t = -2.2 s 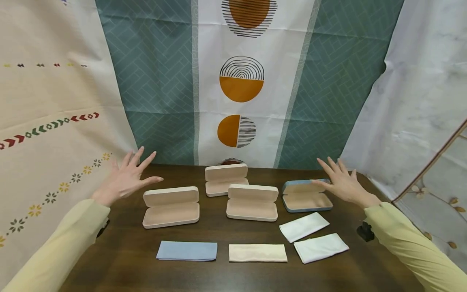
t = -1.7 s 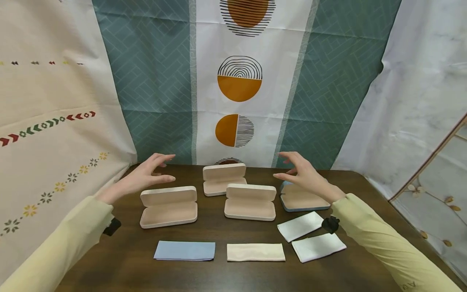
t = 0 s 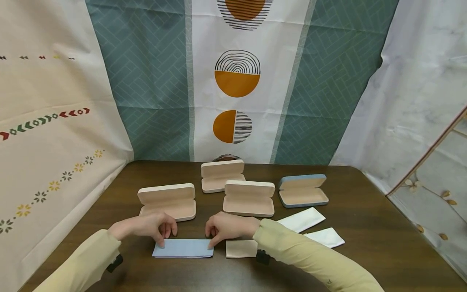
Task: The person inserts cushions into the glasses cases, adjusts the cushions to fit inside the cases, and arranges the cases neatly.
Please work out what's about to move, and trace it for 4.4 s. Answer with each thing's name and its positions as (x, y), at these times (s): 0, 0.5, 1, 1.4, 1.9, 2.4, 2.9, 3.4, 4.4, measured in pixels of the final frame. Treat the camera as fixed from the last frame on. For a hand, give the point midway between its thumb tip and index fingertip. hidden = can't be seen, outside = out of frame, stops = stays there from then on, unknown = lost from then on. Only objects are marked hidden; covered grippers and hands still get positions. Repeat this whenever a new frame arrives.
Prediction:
light blue folded cloth: (183, 248) (183, 248) (183, 235) (182, 216) (175, 210) (168, 210) stops
left hand: (166, 242) (161, 244) (158, 234) (157, 219) (150, 213) (145, 211) (144, 212) (143, 215) (136, 199)
right hand: (206, 244) (208, 245) (205, 227) (205, 205) (198, 203) (188, 205) (187, 206) (187, 207) (187, 187)

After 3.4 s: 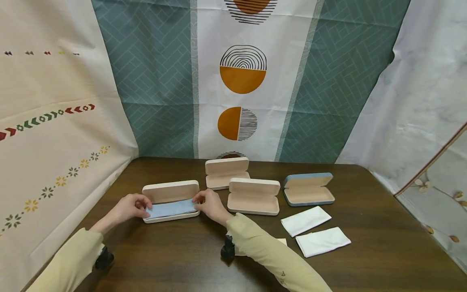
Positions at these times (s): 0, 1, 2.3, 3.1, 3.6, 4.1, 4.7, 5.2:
left hand: (148, 212) (141, 195) (148, 190) (147, 193) (149, 194) stops
right hand: (191, 205) (192, 184) (191, 184) (191, 191) (190, 192) (191, 195) (191, 197) (191, 199)

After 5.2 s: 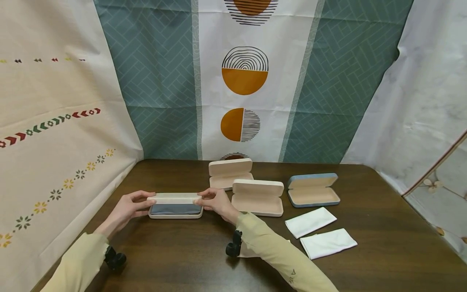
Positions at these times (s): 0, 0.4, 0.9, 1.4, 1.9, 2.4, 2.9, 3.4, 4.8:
white glasses case: (176, 204) (176, 205) (176, 204) (176, 200) (175, 192) stops
left hand: (152, 199) (152, 200) (152, 204) (153, 197) (152, 191) (151, 189) (150, 184) (175, 175) (237, 237)
right hand: (194, 200) (194, 201) (194, 206) (194, 198) (192, 192) (192, 190) (193, 185) (205, 182) (275, 232)

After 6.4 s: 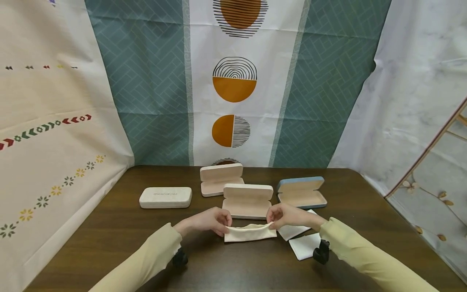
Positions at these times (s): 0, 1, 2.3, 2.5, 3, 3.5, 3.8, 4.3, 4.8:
cream folded cloth: (250, 234) (247, 205) (247, 208) stops
left hand: (227, 230) (224, 199) (228, 206) (227, 207) (222, 205) (221, 191) (224, 187) (226, 187) (226, 190)
right hand: (267, 228) (265, 204) (264, 206) (264, 208) (265, 206) (270, 192) (269, 188) (268, 189) (266, 194)

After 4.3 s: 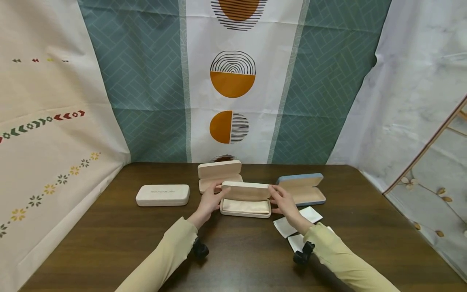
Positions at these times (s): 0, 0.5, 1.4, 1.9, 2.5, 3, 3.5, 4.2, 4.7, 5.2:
white glasses case: (246, 199) (245, 201) (245, 203) (245, 204) (245, 204) (245, 205) (245, 204) (243, 206) (226, 211) (209, 216)
left hand: (225, 185) (224, 188) (224, 192) (222, 195) (223, 197) (223, 197) (222, 201) (220, 200) (203, 206) (185, 214)
right hand: (267, 187) (265, 192) (266, 198) (266, 199) (267, 201) (267, 202) (265, 207) (261, 206) (245, 212) (230, 215)

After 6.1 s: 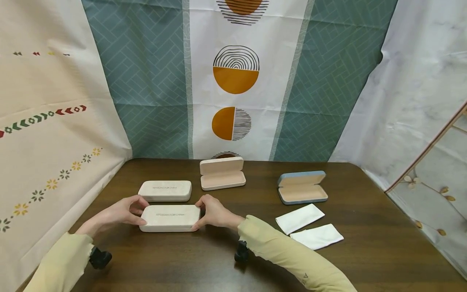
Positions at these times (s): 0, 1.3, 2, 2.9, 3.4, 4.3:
white glasses case: (170, 218) (153, 219) stops
left hand: (145, 215) (127, 218) (132, 198) (221, 194) (267, 212) (278, 220)
right hand: (192, 218) (175, 220) (194, 199) (271, 187) (303, 202) (313, 210)

